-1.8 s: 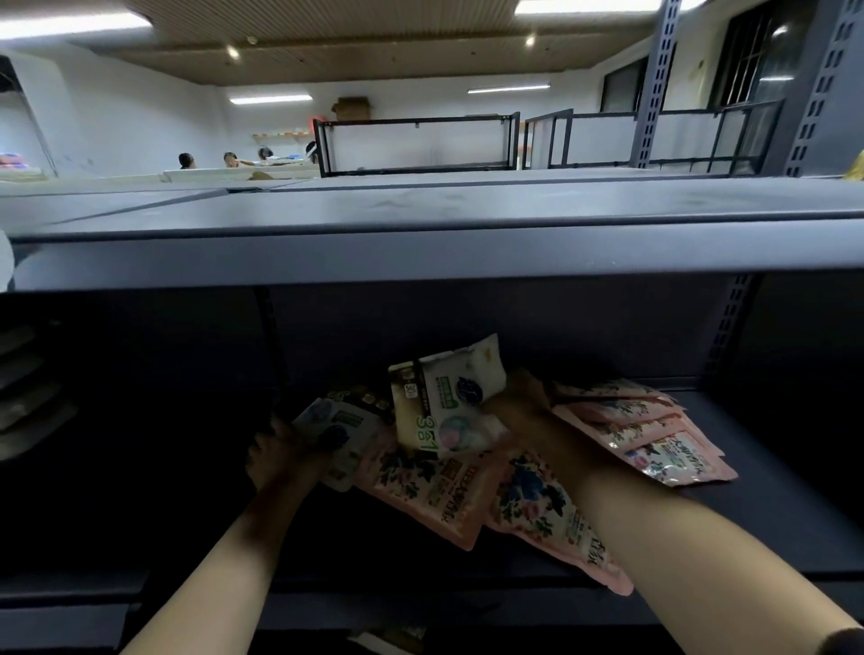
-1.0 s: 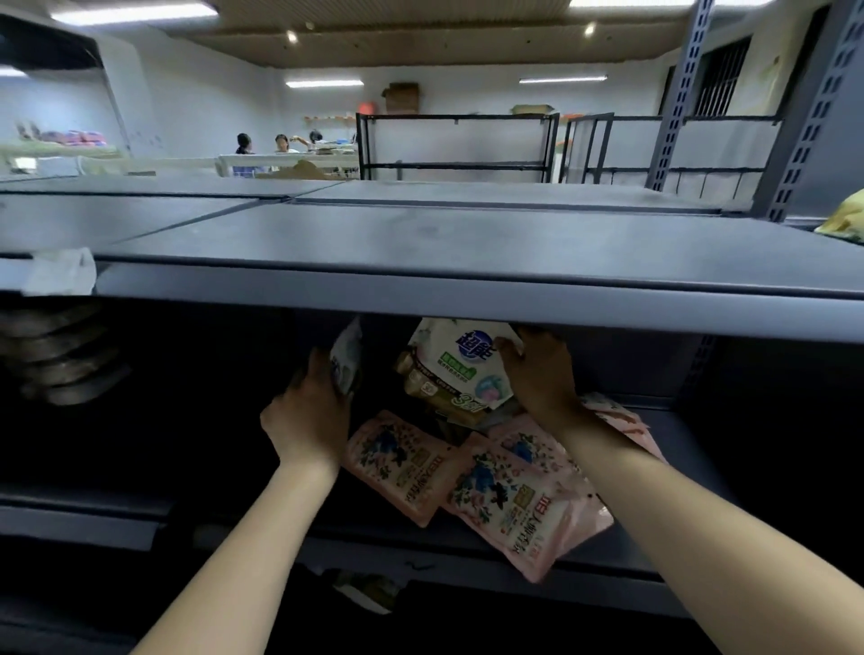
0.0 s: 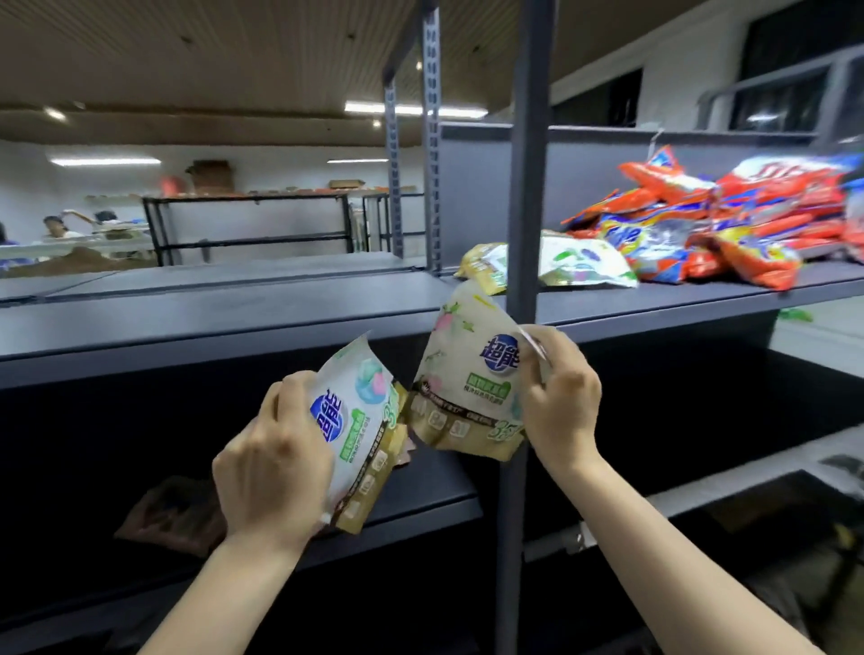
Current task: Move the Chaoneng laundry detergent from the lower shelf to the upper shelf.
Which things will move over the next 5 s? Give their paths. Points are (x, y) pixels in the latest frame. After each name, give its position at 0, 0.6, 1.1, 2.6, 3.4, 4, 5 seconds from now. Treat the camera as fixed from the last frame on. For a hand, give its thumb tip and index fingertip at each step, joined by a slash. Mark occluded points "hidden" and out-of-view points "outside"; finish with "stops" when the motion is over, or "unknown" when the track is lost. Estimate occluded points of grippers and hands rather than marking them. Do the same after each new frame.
white and gold Chaoneng detergent pouch: (475, 375) (572, 245) (522, 245) (540, 232) stops
white and gold Chaoneng detergent pouch: (358, 432) (595, 270) (561, 209) (586, 232) (551, 252) stops
left hand: (294, 410)/(303, 387) (587, 251)/(575, 238) (566, 198)/(557, 181) (611, 234)/(591, 237) (390, 453)/(376, 463) (214, 474)/(199, 475) (289, 436)/(274, 431)
right hand: (527, 343)/(516, 331) (671, 229)/(666, 226) (613, 246)/(609, 234) (653, 251)/(645, 241) (477, 429)/(468, 420) (338, 441)/(331, 435) (287, 469)/(294, 463)

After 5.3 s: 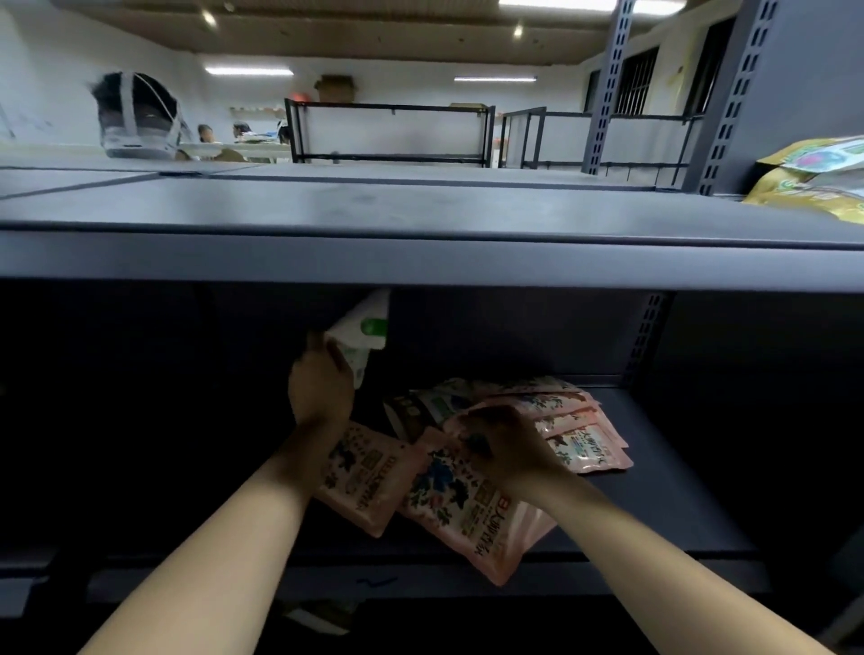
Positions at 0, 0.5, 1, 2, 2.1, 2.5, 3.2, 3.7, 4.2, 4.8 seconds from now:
white and gold Chaoneng detergent pouch: (356, 336) (314, 359) (277, 367) (286, 361) (298, 363) (352, 382) (708, 444) outside outside outside
white and gold Chaoneng detergent pouch: (429, 405) (420, 400) (380, 412) (391, 366) (407, 365) (509, 366) outside outside outside outside
pink floral Liby detergent pouch: (496, 444) (518, 461) (500, 461) stops
left hand: (327, 341)/(317, 340) (282, 357)/(275, 362) (243, 368)/(237, 371) (253, 360)/(246, 368) (265, 358)/(261, 374) (323, 404)/(321, 418) outside/(763, 484) outside outside outside
right hand: (461, 439)/(453, 419) (407, 430)/(422, 415) (377, 448)/(372, 447) (426, 349)/(435, 338) (444, 344)/(447, 339) (559, 355)/(545, 351) outside outside outside outside

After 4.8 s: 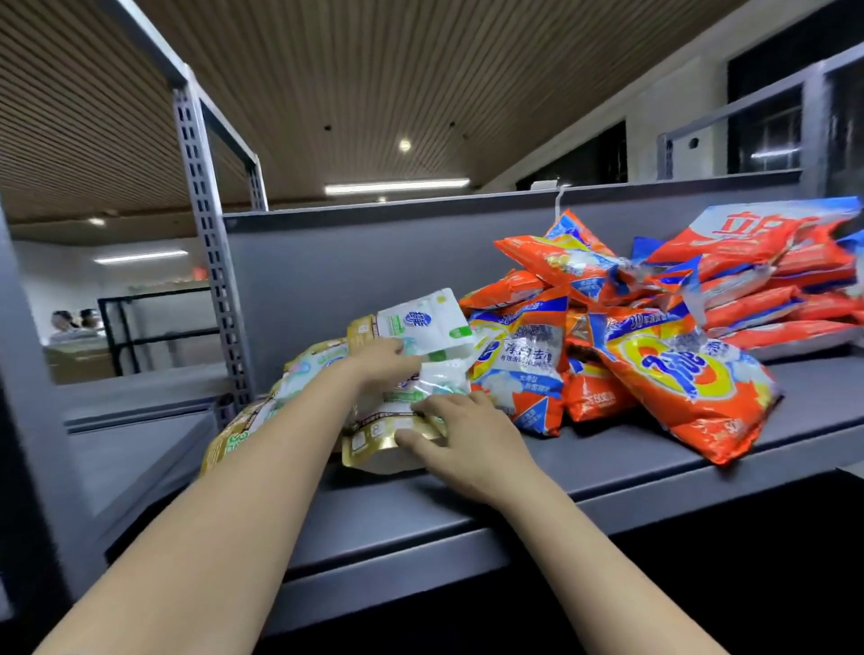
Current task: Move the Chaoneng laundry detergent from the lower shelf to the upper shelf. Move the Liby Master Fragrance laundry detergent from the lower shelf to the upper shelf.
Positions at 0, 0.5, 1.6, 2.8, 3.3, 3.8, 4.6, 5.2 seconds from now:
white and gold Chaoneng detergent pouch: (410, 330) (404, 341) (332, 365) stops
white and gold Chaoneng detergent pouch: (405, 420) (407, 415) (404, 378) stops
left hand: (417, 367)/(402, 371) (342, 388)/(346, 396) (268, 467)/(280, 464) outside outside outside outside outside
right hand: (398, 426)/(412, 401) (397, 427)/(414, 397) (382, 429)/(391, 380) outside/(138, 635) outside outside outside outside

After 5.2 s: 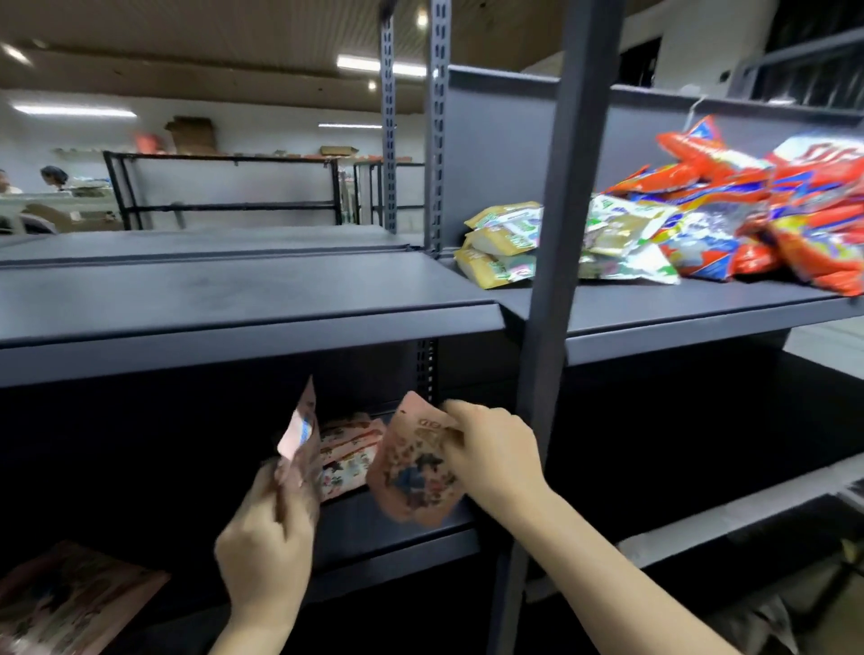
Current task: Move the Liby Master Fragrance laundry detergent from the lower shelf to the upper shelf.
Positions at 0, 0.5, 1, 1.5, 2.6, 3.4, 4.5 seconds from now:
pink floral Liby detergent pouch: (301, 446) (498, 364) (645, 176) (557, 270) stops
pink floral Liby detergent pouch: (417, 462) (643, 304) (640, 290) (650, 290) stops
pink floral Liby detergent pouch: (74, 598) (74, 598) (74, 598) (74, 598) (74, 598) (50, 607) (203, 520)
pink floral Liby detergent pouch: (347, 470) (347, 470) (347, 470) (347, 470) (347, 470) (341, 475) (357, 447)
left hand: (294, 466)/(295, 469) (592, 360)/(560, 346) (754, 205)/(752, 183) (637, 276)/(605, 262) (402, 483)/(385, 479) (177, 562)/(179, 556) (150, 510)/(168, 487)
right hand: (447, 429)/(437, 418) (740, 274)/(698, 238) (685, 281)/(681, 282) (693, 290)/(678, 282) (569, 481)/(553, 481) (363, 474)/(391, 467) (361, 415)/(355, 410)

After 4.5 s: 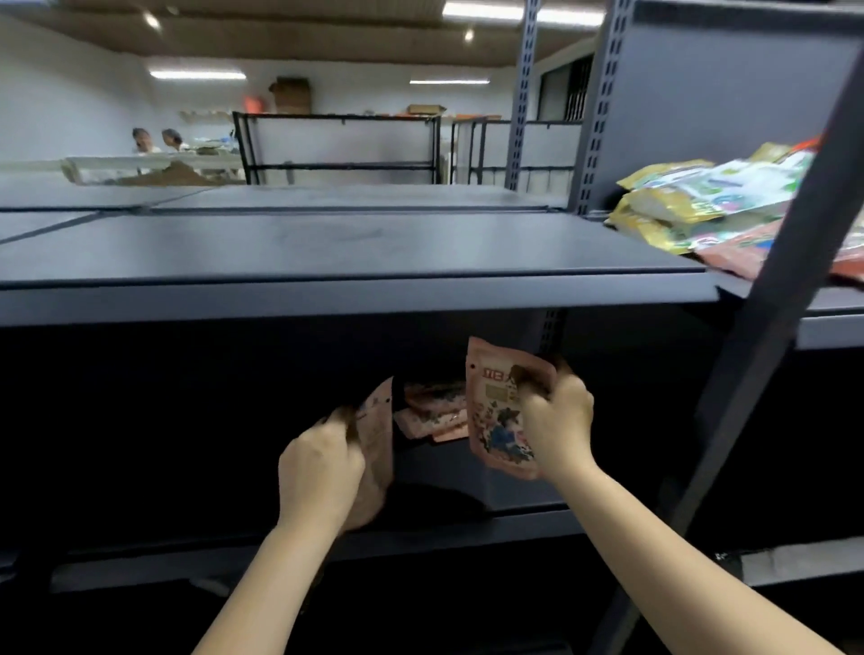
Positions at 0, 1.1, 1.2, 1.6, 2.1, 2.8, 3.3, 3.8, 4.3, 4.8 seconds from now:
pink floral Liby detergent pouch: (370, 455) outside outside outside outside (840, 240) stops
pink floral Liby detergent pouch: (509, 409) outside (860, 239) outside outside outside outside outside hidden hidden
pink floral Liby detergent pouch: (450, 428) (450, 428) (450, 428) (450, 428) (450, 428) (450, 428) (450, 428) (450, 428) (486, 415) (506, 395)
pink floral Liby detergent pouch: (425, 420) (425, 420) (425, 420) (425, 420) (425, 420) (425, 420) (425, 420) (425, 420) (453, 412) (434, 434)
left hand: (340, 440)/(351, 422) outside outside outside outside outside (627, 448)/(599, 429) (475, 408)/(471, 400) (442, 410)/(449, 412) (424, 409)/(421, 396)
right hand: (529, 378)/(522, 372) outside outside outside outside outside (783, 470)/(769, 474) (563, 440)/(563, 441) (510, 420)/(525, 425) (533, 379)/(541, 378)

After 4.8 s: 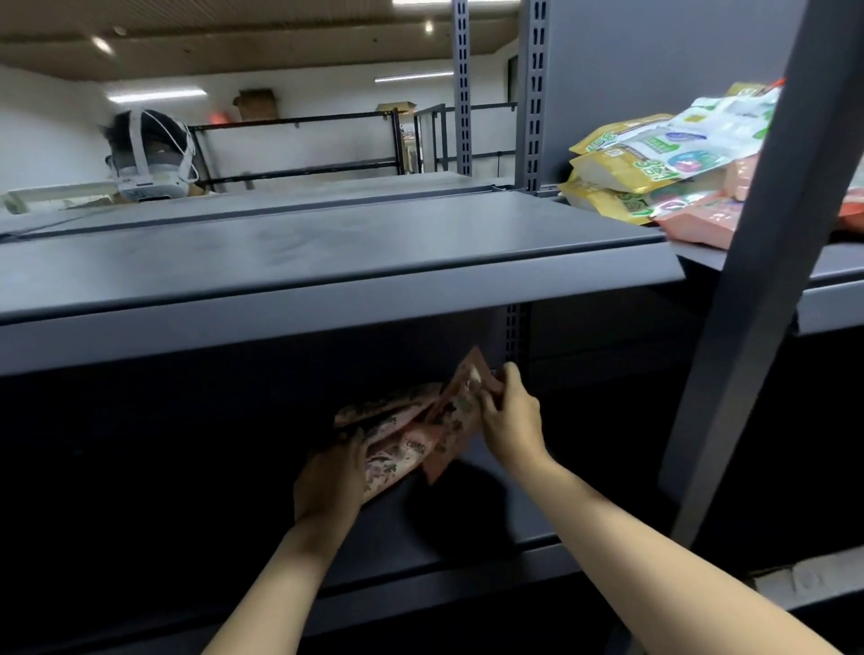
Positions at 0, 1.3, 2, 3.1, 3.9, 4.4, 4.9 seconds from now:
pink floral Liby detergent pouch: (458, 412) outside outside outside outside hidden hidden
pink floral Liby detergent pouch: (393, 459) outside outside (834, 147) (834, 147) (834, 147) hidden
pink floral Liby detergent pouch: (394, 421) (394, 421) (394, 421) (394, 421) (394, 421) (394, 421) (392, 477)
left hand: (361, 440)/(359, 424) outside outside outside (590, 511)/(536, 475) (380, 485)/(366, 476) (373, 486)/(356, 463)
right hand: (484, 392)/(492, 390) outside outside outside (845, 552)/(769, 494) (492, 472)/(490, 455) (442, 426)/(457, 438)

